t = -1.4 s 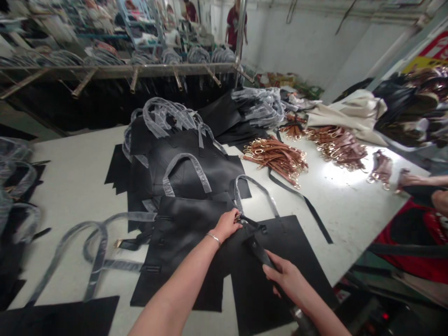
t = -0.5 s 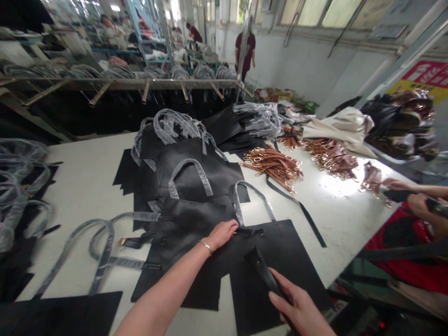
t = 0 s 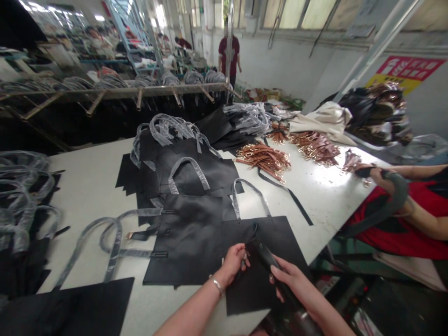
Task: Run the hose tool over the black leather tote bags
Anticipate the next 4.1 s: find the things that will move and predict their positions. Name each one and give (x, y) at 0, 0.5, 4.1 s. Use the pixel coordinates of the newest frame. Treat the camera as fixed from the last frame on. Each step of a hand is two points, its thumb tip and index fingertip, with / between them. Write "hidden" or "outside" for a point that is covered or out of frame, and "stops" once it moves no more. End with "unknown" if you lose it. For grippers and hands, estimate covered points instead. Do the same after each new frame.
black leather tote panel with buckle strap: (260, 264) (263, 270) (256, 274)
left hand: (250, 248)/(251, 252) (251, 255)/(254, 252) (236, 242)/(229, 225)
right hand: (271, 265)/(265, 253) (277, 273)/(269, 261) unknown

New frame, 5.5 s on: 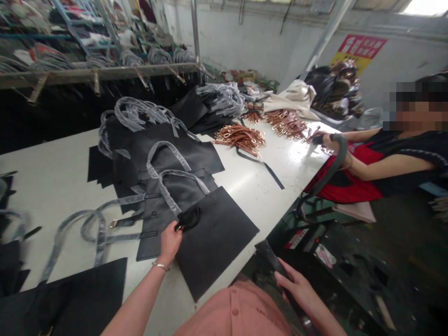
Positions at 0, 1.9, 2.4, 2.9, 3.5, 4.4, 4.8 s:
black hose tool with flat nozzle: (274, 265) hidden hidden (236, 224) (242, 214) (260, 196) (253, 199)
black leather tote panel with buckle strap: (212, 238) outside stops
black leather tote panel with buckle strap: (161, 217) (172, 220) (187, 227) (209, 258) (215, 248) stops
black leather tote panel with wrapped handle: (189, 187) (189, 187) (189, 187) (236, 211) (243, 209) stops
left hand: (180, 227)/(180, 230) (144, 222)/(135, 214) (166, 215)/(156, 206) (209, 235)/(210, 221) (219, 230)/(219, 218) stops

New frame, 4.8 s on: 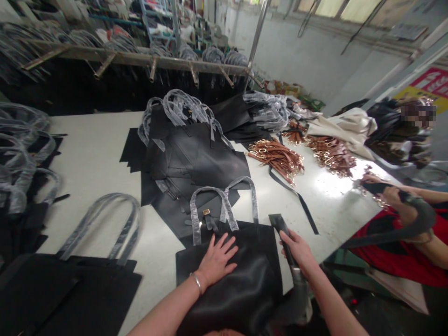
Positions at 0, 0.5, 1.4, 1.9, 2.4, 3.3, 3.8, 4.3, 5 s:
black hose tool with flat nozzle: (287, 243) (253, 257) (244, 261) (202, 268) (183, 276) (191, 261) (192, 266) (188, 273) (183, 272)
left hand: (236, 265)/(238, 248) (234, 265)/(234, 259) (226, 299)/(230, 282) (227, 298)/(230, 288) (224, 297)/(229, 290) (211, 288)/(215, 280) (173, 260)/(172, 252) (174, 261)/(172, 253) (170, 260)/(169, 249)
right hand: (281, 234)/(280, 233) (247, 254)/(246, 243) (237, 265)/(241, 248) (196, 272)/(200, 252) (176, 280)/(177, 265) (183, 265)/(191, 249) (187, 273)/(194, 254) (183, 278)/(188, 259) (176, 272)/(183, 254)

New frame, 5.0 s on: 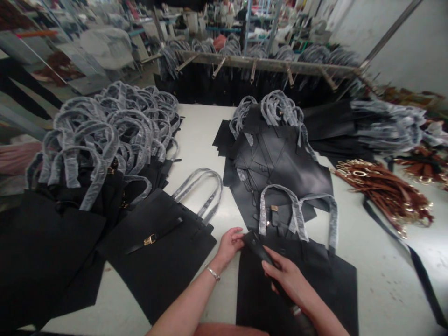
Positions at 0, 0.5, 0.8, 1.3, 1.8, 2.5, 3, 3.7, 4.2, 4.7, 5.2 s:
black hose tool with flat nozzle: (264, 259) (296, 265) (306, 273) (323, 289) (314, 303) (330, 311) (320, 313) (317, 313) (322, 314) (327, 323) (321, 322)
black leather tote panel with buckle strap: (283, 289) (283, 289) (280, 266) (284, 283) (283, 299) stops
left hand: (247, 241)/(242, 230) (277, 217)/(278, 209) (276, 212)/(280, 207) (268, 228)/(267, 230) (276, 263)/(271, 263) (280, 264)/(279, 270) (279, 267)/(278, 276) (283, 282)/(277, 269) (277, 269)/(278, 268) (290, 279)/(289, 274) (297, 283)/(294, 276)
right hand: (263, 256)/(261, 243) (297, 273)/(294, 258) unknown

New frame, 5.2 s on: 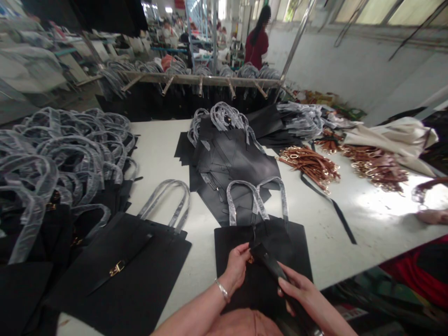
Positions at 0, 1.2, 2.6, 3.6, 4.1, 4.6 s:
black hose tool with flat nozzle: (275, 270) (280, 272) (275, 259) hidden hidden (307, 264)
black leather tote panel with buckle strap: (255, 271) (255, 269) (257, 267) hidden hidden (193, 258)
left hand: (257, 250)/(256, 246) (250, 249)/(248, 252) (243, 247)/(248, 252) unknown
right hand: (276, 273)/(271, 259) (281, 273)/(276, 259) (277, 264)/(276, 251) unknown

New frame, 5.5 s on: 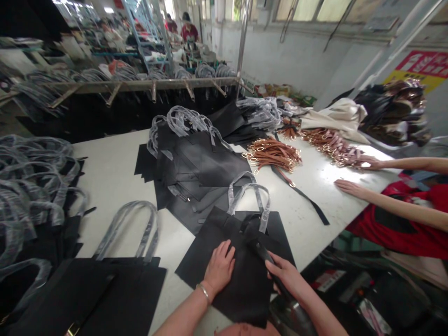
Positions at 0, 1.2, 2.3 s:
black hose tool with flat nozzle: (268, 260) (274, 241) (248, 260)
black leather tote panel with buckle strap: (230, 264) (237, 276) (237, 276)
left hand: (231, 259)/(235, 249) (242, 278)/(241, 260) (240, 276)/(240, 261)
right hand: (265, 260)/(263, 251) (268, 250)/(270, 238) (245, 261)/(245, 251)

